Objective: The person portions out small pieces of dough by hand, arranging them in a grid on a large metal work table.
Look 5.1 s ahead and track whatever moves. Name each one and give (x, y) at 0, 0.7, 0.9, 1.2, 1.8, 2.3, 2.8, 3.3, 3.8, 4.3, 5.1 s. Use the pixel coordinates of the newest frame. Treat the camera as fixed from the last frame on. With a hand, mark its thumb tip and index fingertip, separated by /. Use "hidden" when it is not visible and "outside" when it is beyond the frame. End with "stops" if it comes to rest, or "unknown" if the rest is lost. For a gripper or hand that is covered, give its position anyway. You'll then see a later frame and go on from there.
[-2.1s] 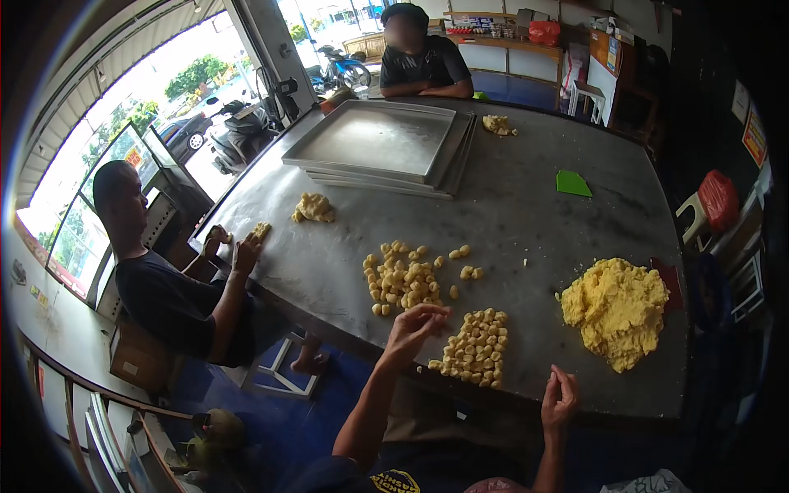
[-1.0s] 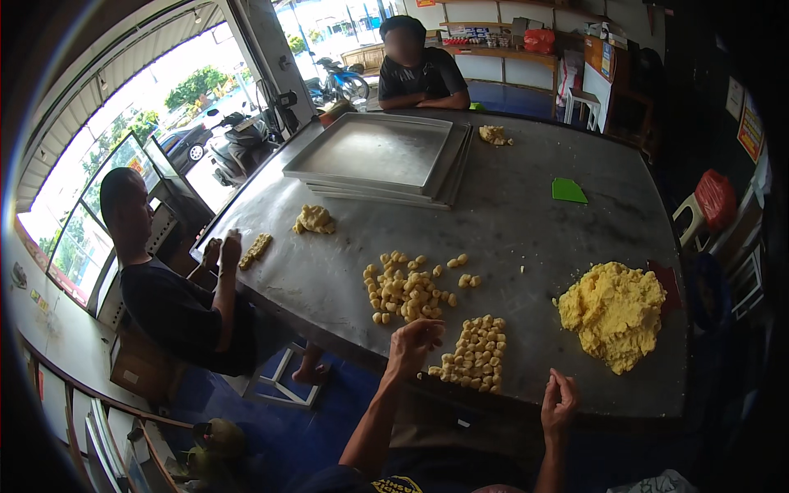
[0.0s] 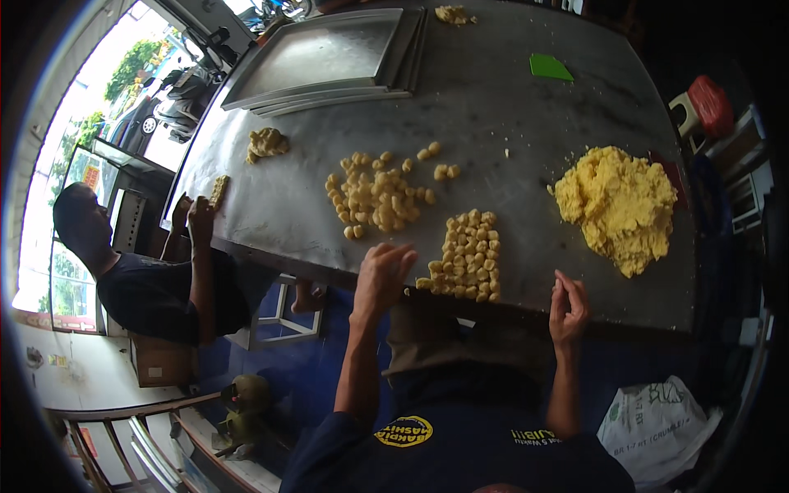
small dough ball: (423, 283) (423, 283) (423, 283) (423, 283) (423, 283) (423, 283) (404, 256) (402, 238) (396, 254) hidden hidden
left hand: (414, 258)/(410, 241) (407, 236)/(416, 234) (406, 236)/(421, 237) (406, 238)/(419, 233) (403, 243)/(394, 228) (410, 292)/(410, 278) (408, 257)/(407, 251) (398, 237)/(410, 234) (390, 247)/(401, 246) (407, 259)/(400, 239) (430, 264)/(429, 260)

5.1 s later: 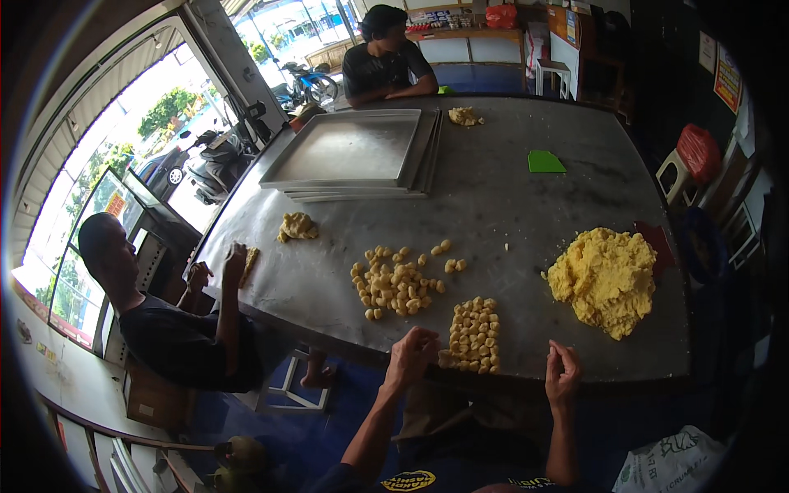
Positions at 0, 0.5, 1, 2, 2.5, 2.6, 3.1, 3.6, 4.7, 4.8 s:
small dough ball: hidden hidden hidden hidden hidden hidden (436, 305) (433, 280) (402, 285) (397, 288)
left hand: (438, 343)/(438, 341) (421, 332)/(420, 328) (418, 324)/(419, 315) (419, 317)/(426, 317) (453, 311)/(447, 296) (467, 311)/(462, 302) (443, 301)/(438, 298) (430, 276)/(443, 273) (404, 287)/(406, 284) (404, 285)/(400, 280)

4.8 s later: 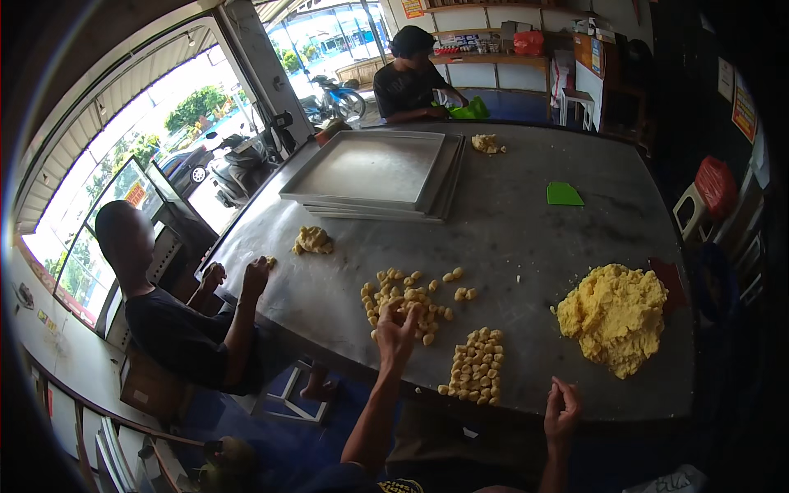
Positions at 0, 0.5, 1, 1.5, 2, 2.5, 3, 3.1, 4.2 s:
left hand: (415, 308)/(412, 303) (475, 339)/(473, 332) (480, 339)/(472, 333) (456, 326)/(458, 318) (447, 320)/(457, 315) (446, 321)/(453, 318) (472, 352)/(469, 343) (466, 348)/(461, 341) (439, 322)/(452, 320)

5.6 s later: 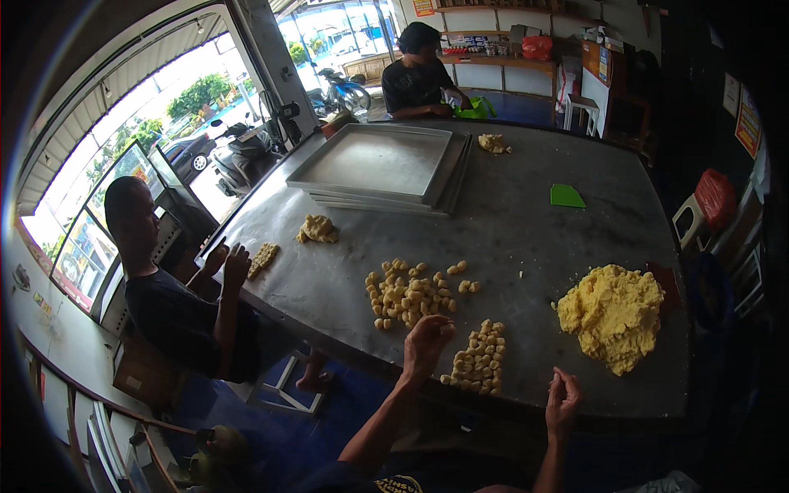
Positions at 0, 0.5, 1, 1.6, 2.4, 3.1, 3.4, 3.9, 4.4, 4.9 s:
small dough ball: hidden hidden hidden hidden hidden hidden hidden (434, 333) (440, 334) (447, 344)
left hand: (451, 328)/(451, 327) (447, 324)/(454, 331) (442, 328)/(450, 330) (465, 360)/(463, 348) (436, 325)/(446, 324) (447, 335)/(443, 326) (461, 367)/(460, 358) (435, 327)/(439, 325) (439, 330)/(448, 328) (451, 341)/(449, 335)

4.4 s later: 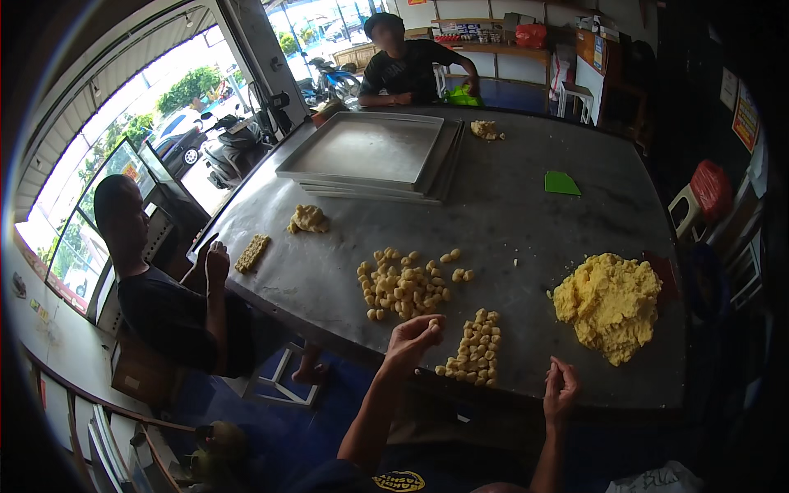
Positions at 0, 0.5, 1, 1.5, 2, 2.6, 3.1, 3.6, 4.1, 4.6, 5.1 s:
left hand: (434, 320)/(443, 318) (446, 331)/(444, 325) (452, 364)/(452, 357) (437, 327)/(445, 329) (445, 337)/(449, 333) (441, 374)/(442, 362) (436, 345)/(437, 335) (441, 338)/(448, 339) (448, 339)/(454, 341) (459, 360)/(460, 348) (473, 354)/(464, 346)

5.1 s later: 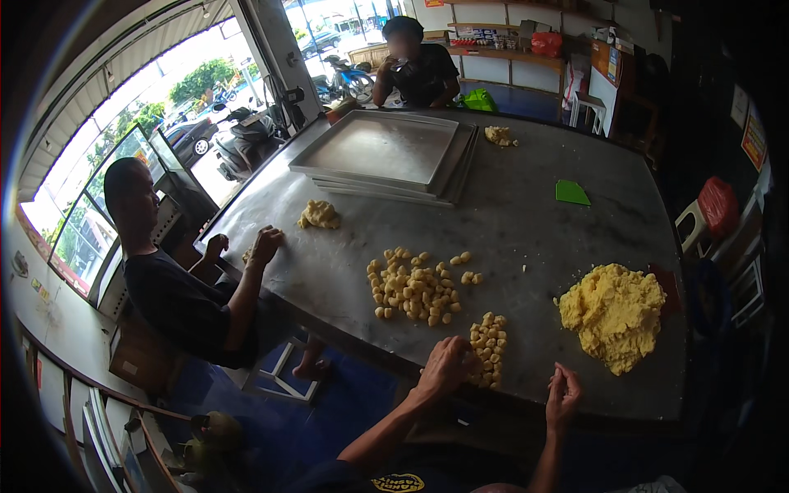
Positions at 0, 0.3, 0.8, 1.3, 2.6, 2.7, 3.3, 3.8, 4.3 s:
left hand: (475, 357)/(467, 349) (479, 356)/(470, 344) (451, 341)/(454, 334) (462, 349)/(457, 340) (435, 341)/(432, 328) (430, 342)/(429, 331) (426, 355)/(424, 349) (463, 228)/(462, 225) (493, 142)/(495, 134)
right hand: (559, 372)/(555, 365) (558, 372)/(554, 366) (556, 377)/(553, 370) (555, 375)/(554, 367) (452, 263)/(449, 249) (460, 244)/(456, 234) (517, 216)/(526, 204) (505, 173)/(522, 160) (502, 147)/(501, 146)

